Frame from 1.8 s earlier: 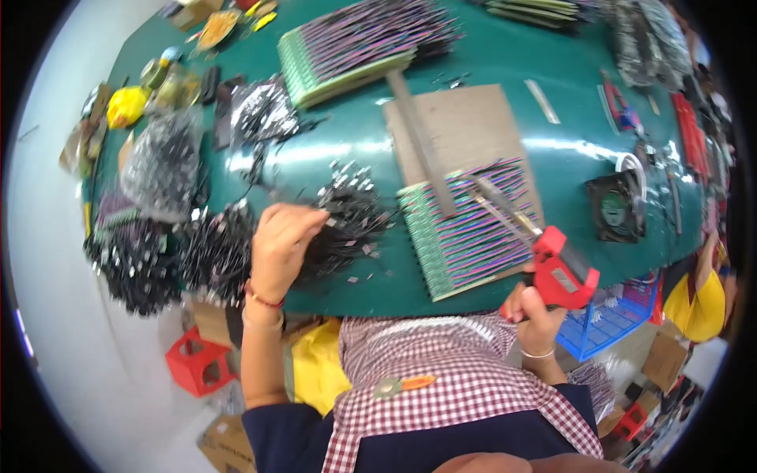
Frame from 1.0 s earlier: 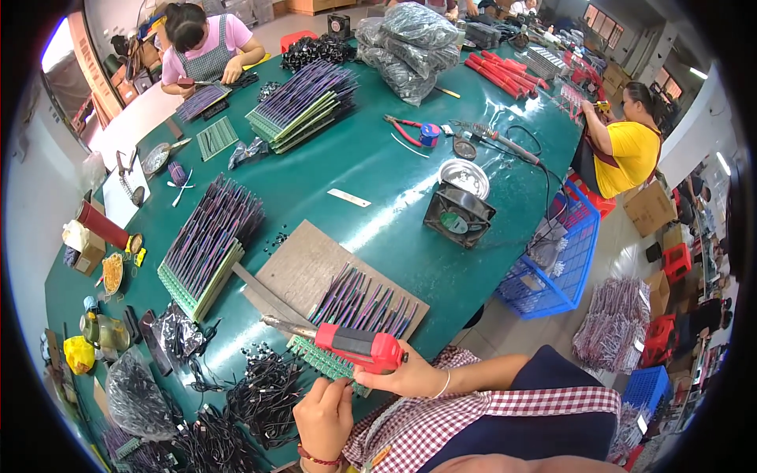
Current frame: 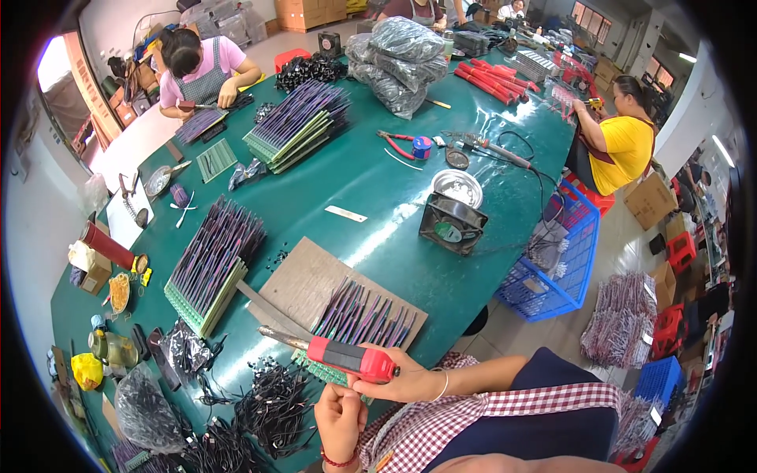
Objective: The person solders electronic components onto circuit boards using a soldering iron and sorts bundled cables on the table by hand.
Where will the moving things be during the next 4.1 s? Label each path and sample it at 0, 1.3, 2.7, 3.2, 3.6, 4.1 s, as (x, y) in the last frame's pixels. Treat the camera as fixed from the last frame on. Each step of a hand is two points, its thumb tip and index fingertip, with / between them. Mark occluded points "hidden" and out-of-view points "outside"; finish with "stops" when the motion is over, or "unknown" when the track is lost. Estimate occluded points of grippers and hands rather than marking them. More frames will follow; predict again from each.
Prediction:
red soldering gun: (341, 357) (348, 342) (417, 343) stops
black bundled USB cable: (331, 402) (329, 408) (248, 407) stops
left hand: (353, 392)/(354, 400) (353, 397)/(349, 398) (310, 368)/(307, 366) stops
right hand: (356, 388)/(349, 368) (361, 381)/(356, 369) (425, 372)/(420, 360) (423, 374)/(420, 364) (423, 372)/(419, 361) (425, 376)/(423, 367)

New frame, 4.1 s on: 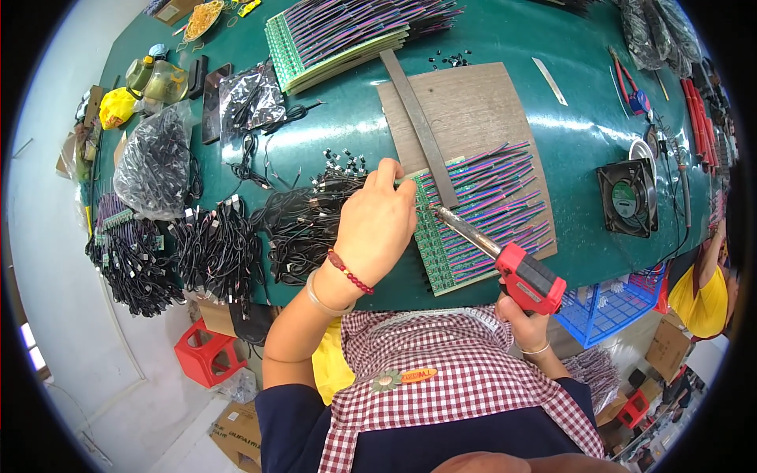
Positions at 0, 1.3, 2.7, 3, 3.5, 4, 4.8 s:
red soldering gun: (519, 271) (518, 274) (550, 262) (562, 260) (540, 234) (489, 225) (497, 217)
black bundled USB cable: hidden hidden (317, 202) (289, 213) (295, 220) (338, 256) (342, 252)
left hand: (406, 206)/(405, 199) (406, 209)/(405, 200) (322, 186)/(316, 173) (289, 177)/(284, 178) (385, 214)/(374, 216) (427, 265)/(421, 271) (429, 267)/(423, 267)
right hand: (498, 304)/(503, 293) (500, 304)/(506, 282) (523, 290)/(525, 266) (536, 289)/(534, 264) (491, 277)/(506, 233) (447, 262)/(462, 232) (461, 265)/(463, 253)

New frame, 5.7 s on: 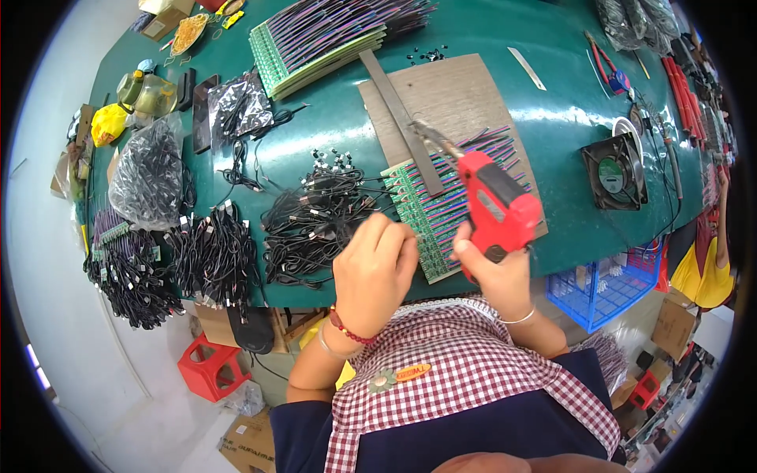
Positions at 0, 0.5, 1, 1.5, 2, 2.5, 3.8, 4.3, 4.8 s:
red soldering gun: (491, 197) (520, 257) (511, 261) (511, 262) (513, 256) (516, 257) (510, 263) stops
black bundled USB cable: (331, 231) (296, 212) stops
left hand: (411, 242)/(407, 241) (395, 208)/(391, 207) stops
right hand: (457, 243)/(461, 234) (504, 289)/(505, 266) (493, 294)/(496, 281) (494, 294)/(498, 276) (497, 287)/(498, 269) (499, 289)/(499, 268) (493, 295)/(496, 280) (492, 297)/(494, 286) (494, 295)/(496, 291)

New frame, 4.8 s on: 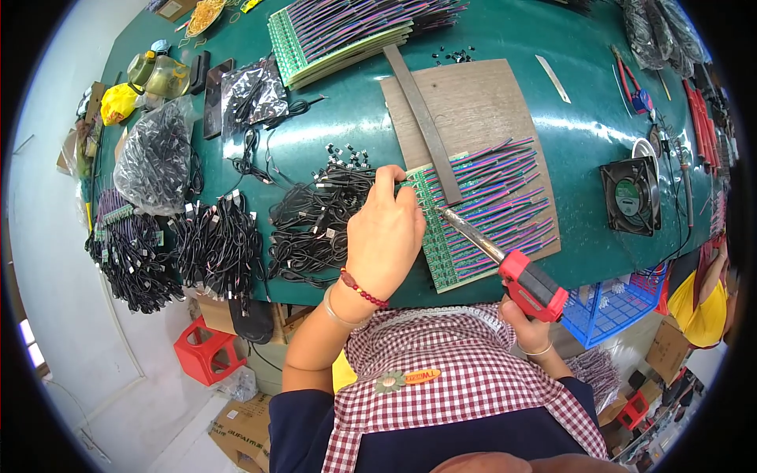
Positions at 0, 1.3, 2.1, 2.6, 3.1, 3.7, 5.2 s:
red soldering gun: (524, 278) (677, 261) (533, 279) (521, 282) (521, 284) (514, 290) (514, 291)
right hand: (500, 307)/(503, 303) (659, 241)/(663, 233) (512, 308)/(514, 285) (499, 316)/(500, 301) (499, 315)/(501, 302) (495, 316)/(500, 296) (502, 311)/(507, 298)

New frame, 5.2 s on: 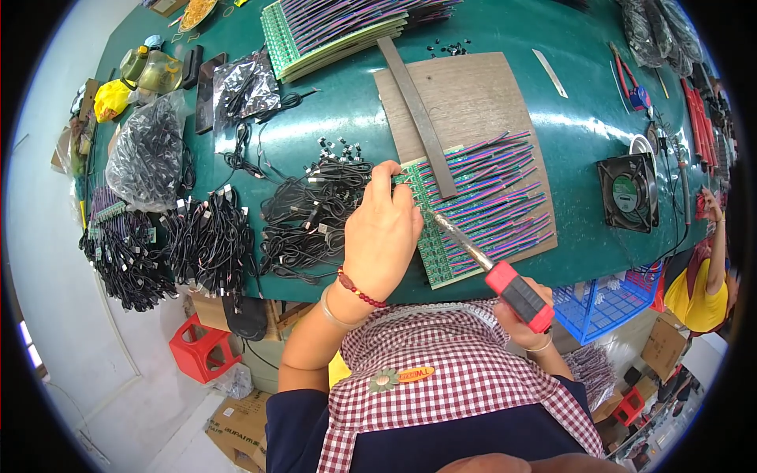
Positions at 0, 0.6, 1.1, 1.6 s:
red soldering gun: (510, 287) (520, 282) (533, 283) (554, 266)
left hand: (409, 207)/(403, 204) (408, 207)/(403, 203) (392, 236)/(393, 208) (293, 240)/(302, 201)
right hand: (498, 307)/(503, 295) (499, 308)/(503, 292) (503, 308)/(509, 296) (521, 293)/(526, 268)

